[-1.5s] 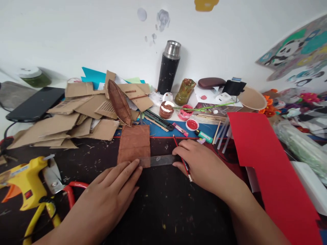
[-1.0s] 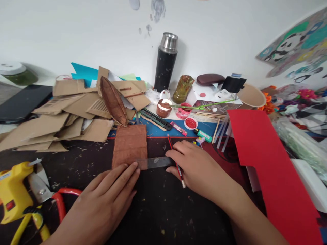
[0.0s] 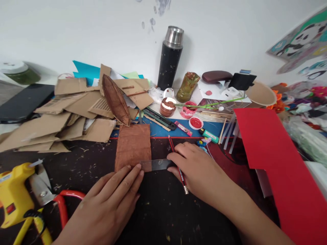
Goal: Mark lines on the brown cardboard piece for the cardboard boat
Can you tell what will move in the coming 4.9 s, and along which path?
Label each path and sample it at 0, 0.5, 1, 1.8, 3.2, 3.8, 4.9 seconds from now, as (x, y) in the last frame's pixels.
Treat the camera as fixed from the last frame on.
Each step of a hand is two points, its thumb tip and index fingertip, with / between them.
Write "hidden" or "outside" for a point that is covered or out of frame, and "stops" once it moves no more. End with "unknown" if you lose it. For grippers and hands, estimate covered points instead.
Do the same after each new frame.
clear plastic ruler: (160, 164) (160, 164) (160, 164) (160, 164) (160, 163) (156, 165) (154, 166)
red pencil: (178, 164) (178, 164) (177, 164) (178, 165) (178, 164) (184, 168) (168, 158)
left hand: (133, 196)/(144, 178) (133, 197)/(145, 179) (132, 196)/(145, 178) (136, 199)/(144, 180) (136, 201)/(144, 183) (136, 199)/(145, 182) (131, 205)/(146, 184)
right hand: (171, 164)/(169, 164) (171, 164)/(170, 163) (171, 164)/(170, 164) (171, 164)/(169, 163) (172, 163)/(170, 163) (165, 165)/(156, 166) (155, 147)/(154, 164)

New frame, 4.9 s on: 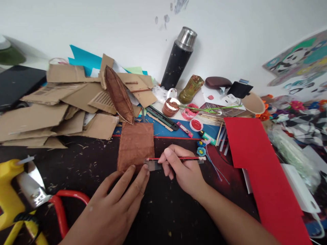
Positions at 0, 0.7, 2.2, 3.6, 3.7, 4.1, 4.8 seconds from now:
brown cardboard rectangle: (136, 146) (136, 147) (136, 151) (141, 150) stops
clear plastic ruler: (158, 165) (157, 166) (157, 168) (163, 182) stops
red pencil: (175, 159) (174, 161) (175, 161) (181, 164) (182, 165) (181, 164) (179, 169)
left hand: (132, 204)/(148, 183) (132, 204)/(150, 181) (132, 209)/(153, 191) (133, 203)/(147, 193) (134, 201)/(146, 192) (135, 193)/(147, 183) (137, 173)/(134, 162)
right hand: (164, 147)/(159, 164) (160, 150)/(156, 166) (160, 151)/(158, 167) (166, 154)/(164, 171) (166, 153)/(165, 170) (168, 153)/(165, 170) (166, 158)/(163, 174)

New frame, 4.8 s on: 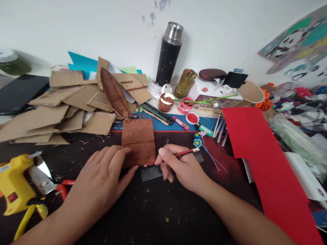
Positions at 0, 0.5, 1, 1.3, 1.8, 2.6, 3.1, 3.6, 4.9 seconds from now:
left hand: (134, 165)/(131, 155) (128, 165)/(126, 154) stops
right hand: (157, 147)/(158, 164) (161, 143)/(159, 157) (159, 144)/(157, 158) (159, 143)/(157, 157) (158, 144)/(157, 159) (158, 145)/(157, 160) (158, 144)/(157, 161) (158, 144)/(157, 159) (159, 143)/(157, 157)

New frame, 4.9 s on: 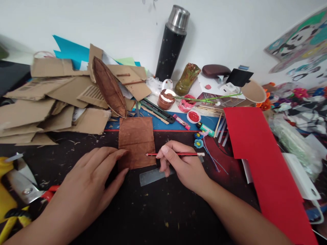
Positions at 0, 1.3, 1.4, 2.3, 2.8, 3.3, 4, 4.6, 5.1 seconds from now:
red pencil: (175, 154) (183, 153) (183, 153) (167, 164) (164, 164) (163, 163) (170, 161) (165, 164) (162, 161)
right hand: (160, 145)/(158, 160) (172, 141)/(164, 152) (173, 142)/(165, 152) (152, 157)/(146, 167) (148, 156)/(144, 170) (148, 156)/(144, 169) (156, 150)/(152, 165) (151, 156)/(145, 168) (148, 154)/(142, 163)

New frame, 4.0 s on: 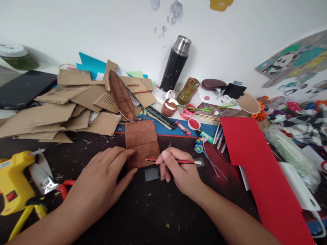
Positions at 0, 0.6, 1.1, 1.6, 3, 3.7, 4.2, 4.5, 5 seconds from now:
red pencil: (173, 161) (168, 164) (166, 161) (166, 161) (180, 157) (179, 156) (178, 157) stops
right hand: (161, 151)/(156, 165) (156, 155)/(150, 168) (153, 154)/(147, 163) (153, 154)/(148, 166) (171, 144)/(165, 162) (168, 144)/(164, 161) (166, 144)/(163, 161) (165, 146)/(162, 162) (163, 147)/(160, 163)

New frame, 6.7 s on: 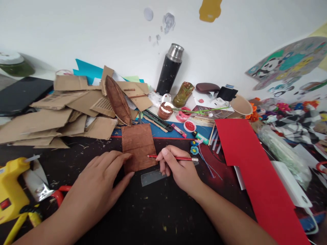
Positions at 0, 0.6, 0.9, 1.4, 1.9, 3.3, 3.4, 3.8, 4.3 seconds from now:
red pencil: (173, 158) (176, 158) (178, 157) (178, 157) (180, 156) (175, 159) stops
right hand: (161, 147)/(157, 161) (166, 147)/(161, 163) (169, 145)/(162, 161) (168, 145)/(162, 161) (171, 143)/(164, 159) (164, 147)/(160, 164) stops

